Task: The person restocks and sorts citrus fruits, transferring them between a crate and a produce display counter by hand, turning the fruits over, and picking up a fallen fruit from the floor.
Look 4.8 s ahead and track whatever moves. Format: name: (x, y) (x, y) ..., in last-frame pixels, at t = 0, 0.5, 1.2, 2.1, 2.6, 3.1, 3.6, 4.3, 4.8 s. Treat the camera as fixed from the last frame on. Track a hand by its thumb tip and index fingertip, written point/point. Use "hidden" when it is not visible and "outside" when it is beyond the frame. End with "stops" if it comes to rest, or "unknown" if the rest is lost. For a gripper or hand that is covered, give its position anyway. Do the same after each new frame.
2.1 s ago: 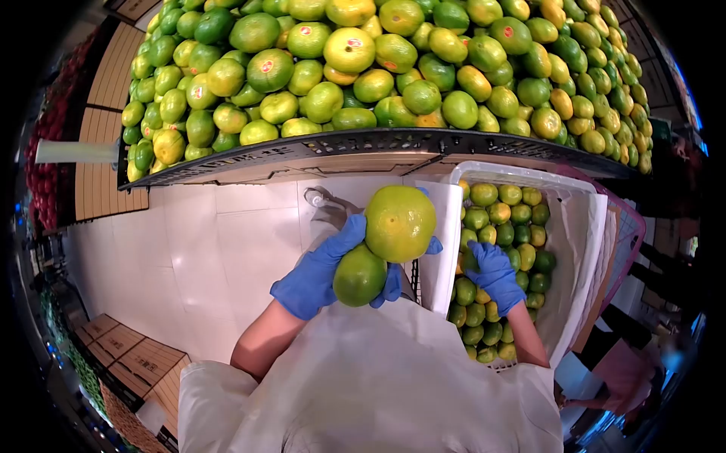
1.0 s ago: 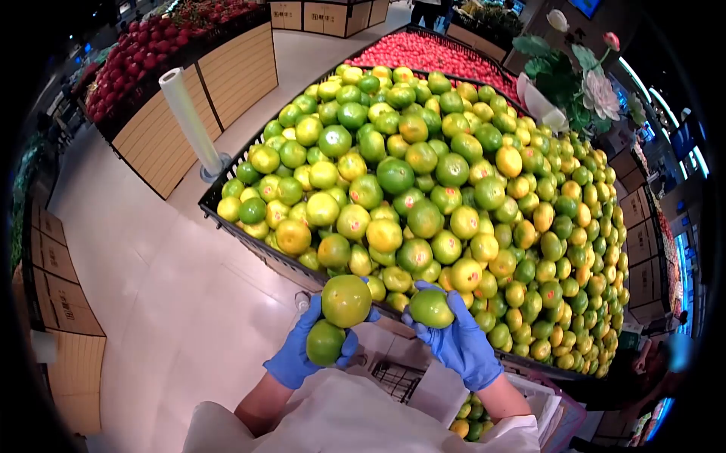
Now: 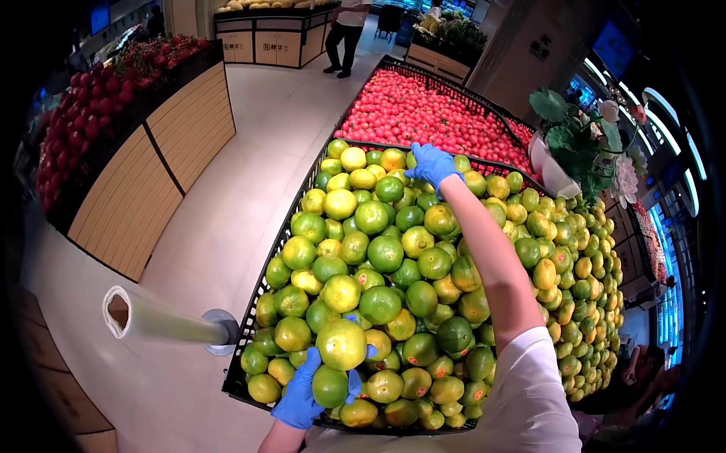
large yellow-green citrus: (341, 344) (363, 310) (442, 149) (439, 155) stops
green citrus: (330, 385) (346, 355) (360, 345) (357, 347) (380, 313) (470, 219) (479, 167) (486, 173) (486, 173)
left hand: (306, 344)/(352, 342) (323, 302)/(372, 308) (363, 300)/(392, 307) (352, 307)/(380, 314) (350, 292)/(384, 295) (391, 301)/(415, 300) (379, 312)/(402, 314) (414, 394)/(436, 396) outside
right hand: (407, 176)/(416, 152) (392, 188)/(387, 168) (437, 164)/(432, 138) (431, 155)/(437, 141) (394, 299)/(374, 257) (461, 238)/(463, 193) (474, 163)/(476, 156) (561, 370)/(566, 352) outside

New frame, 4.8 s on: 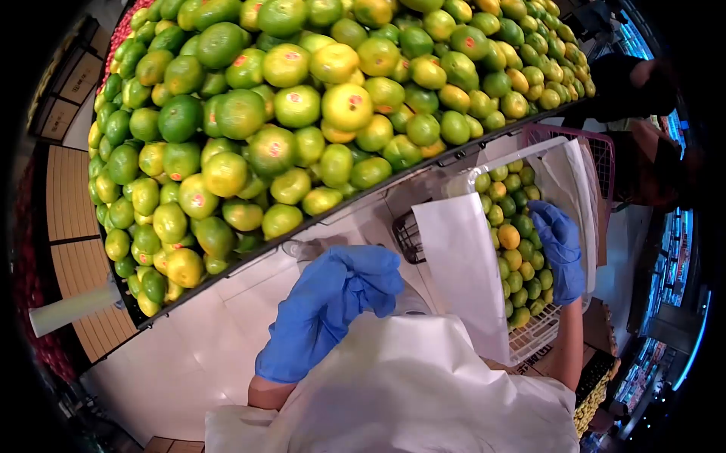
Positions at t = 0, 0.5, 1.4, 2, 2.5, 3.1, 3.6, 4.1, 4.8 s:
orange-yellow citrus: (508, 236) (508, 236) (508, 279) (496, 273) (489, 276) (393, 275) (208, 236) (164, 252) (179, 120)
dark green citrus: hidden hidden hidden (523, 269) (522, 275) (440, 267) (223, 217) (172, 213) (208, 61)
yellow citrus with green tinge: hidden hidden hidden hidden hidden (552, 205) (342, 14) outside outside
left hand: (330, 266)/(384, 258) (492, 275)/(500, 277) (527, 264)/(526, 265) (514, 253)/(518, 243) (496, 259)/(525, 256) (363, 277)/(430, 244) (135, 233)/(206, 190) (108, 260)/(150, 198) (111, 110)/(185, 62)
right hand: (533, 219)/(532, 206) (507, 237)/(503, 225) (522, 225)/(526, 213) (517, 283)/(533, 248) (528, 215)/(528, 205) (547, 214)/(550, 188) (333, 34)/outside outside (204, 92)/(165, 52)

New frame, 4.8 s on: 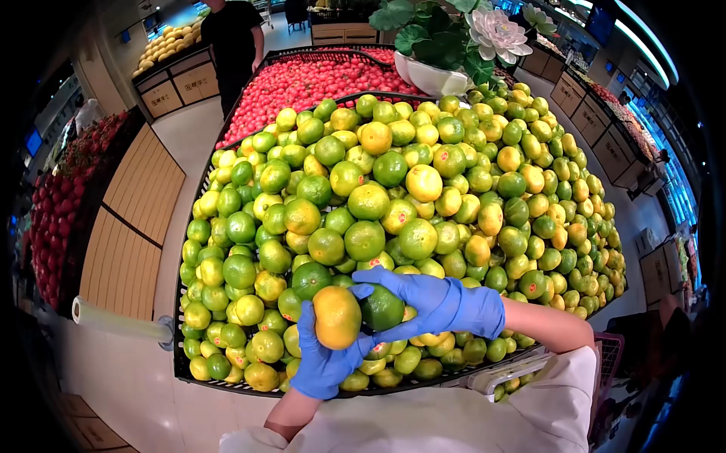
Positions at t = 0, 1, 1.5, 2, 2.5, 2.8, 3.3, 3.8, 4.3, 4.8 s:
orange-yellow citrus: (336, 317) (336, 290) (362, 274) (410, 152) (416, 158) (438, 129) (430, 99) stops
dark green citrus: (381, 307) (407, 110) stops
left hand: (298, 301)/(361, 289) (300, 274)/(348, 263) (321, 254)/(362, 249) (333, 252)/(369, 242) (338, 261)/(367, 252) (336, 263)/(364, 258) (336, 264)/(366, 266) (350, 291)/(382, 294) (424, 386)/(445, 398) (498, 432)/(501, 435)
right hand: (382, 343)/(354, 281) (400, 107)/(400, 98) (375, 287)/(342, 236) (402, 178)/(403, 120) (408, 184)/(414, 129) (428, 149)/(443, 104) (425, 112)/(426, 86) (464, 93)/(463, 83) (550, 411)/(557, 394) (491, 446)/(495, 433)

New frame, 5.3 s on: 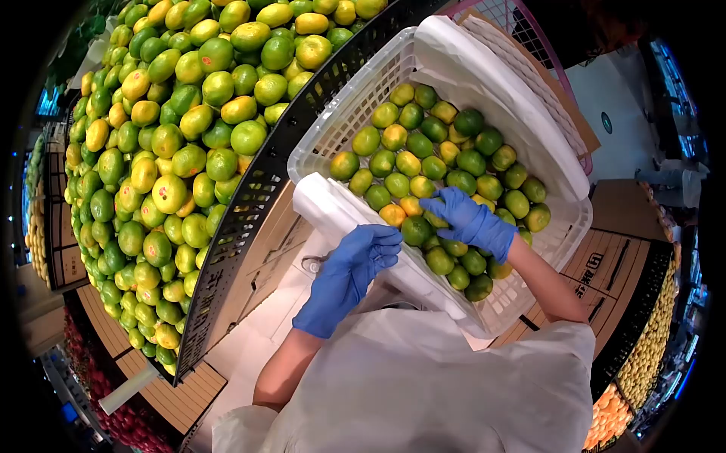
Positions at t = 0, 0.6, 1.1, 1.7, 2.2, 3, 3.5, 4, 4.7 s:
green citrus: (437, 212) (348, 260) (266, 279) (279, 262) (286, 262) (143, 344) (116, 319) (92, 291) (70, 237)
green citrus: hidden hidden (379, 223) (317, 276) (316, 275) (147, 333) (121, 303) (99, 270) (76, 214)
yellow citrus: hidden hidden hidden hidden (421, 213) (90, 249) (66, 224) (50, 204) hidden
left hand: (364, 232)/(391, 230) (332, 244)/(361, 230) (250, 279)/(283, 241) (262, 257)/(306, 221) (247, 270)/(305, 226) (136, 356)/(141, 320) (103, 326)/(106, 298) (88, 305)/(90, 271) (62, 251)/(74, 212)
right hand: (439, 232)/(424, 207) (429, 249)/(408, 233) (367, 255)/(373, 181) (429, 230)/(425, 200) (429, 231)/(410, 202) (109, 264)/(75, 242) (60, 334)/(55, 324) (56, 218)/(46, 199) (80, 187)/(65, 173)

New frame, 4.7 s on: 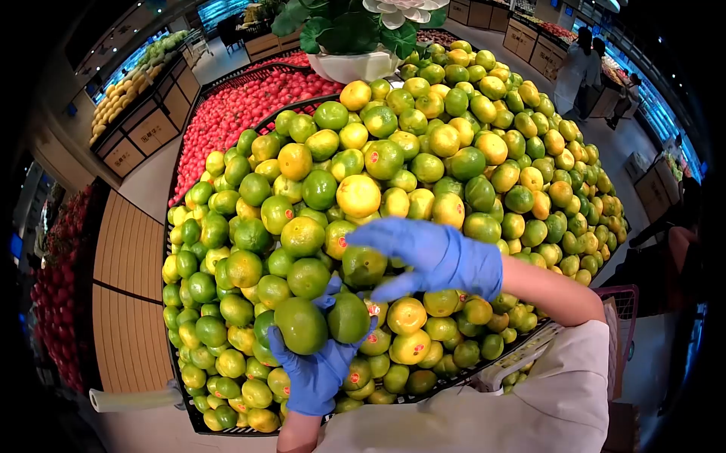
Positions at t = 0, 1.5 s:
green citrus: (301, 325) (252, 360)
left hand: (264, 326)/(323, 295) (222, 363)/(251, 330)
right hand: (379, 295)/(354, 240) (280, 380)/(229, 344)

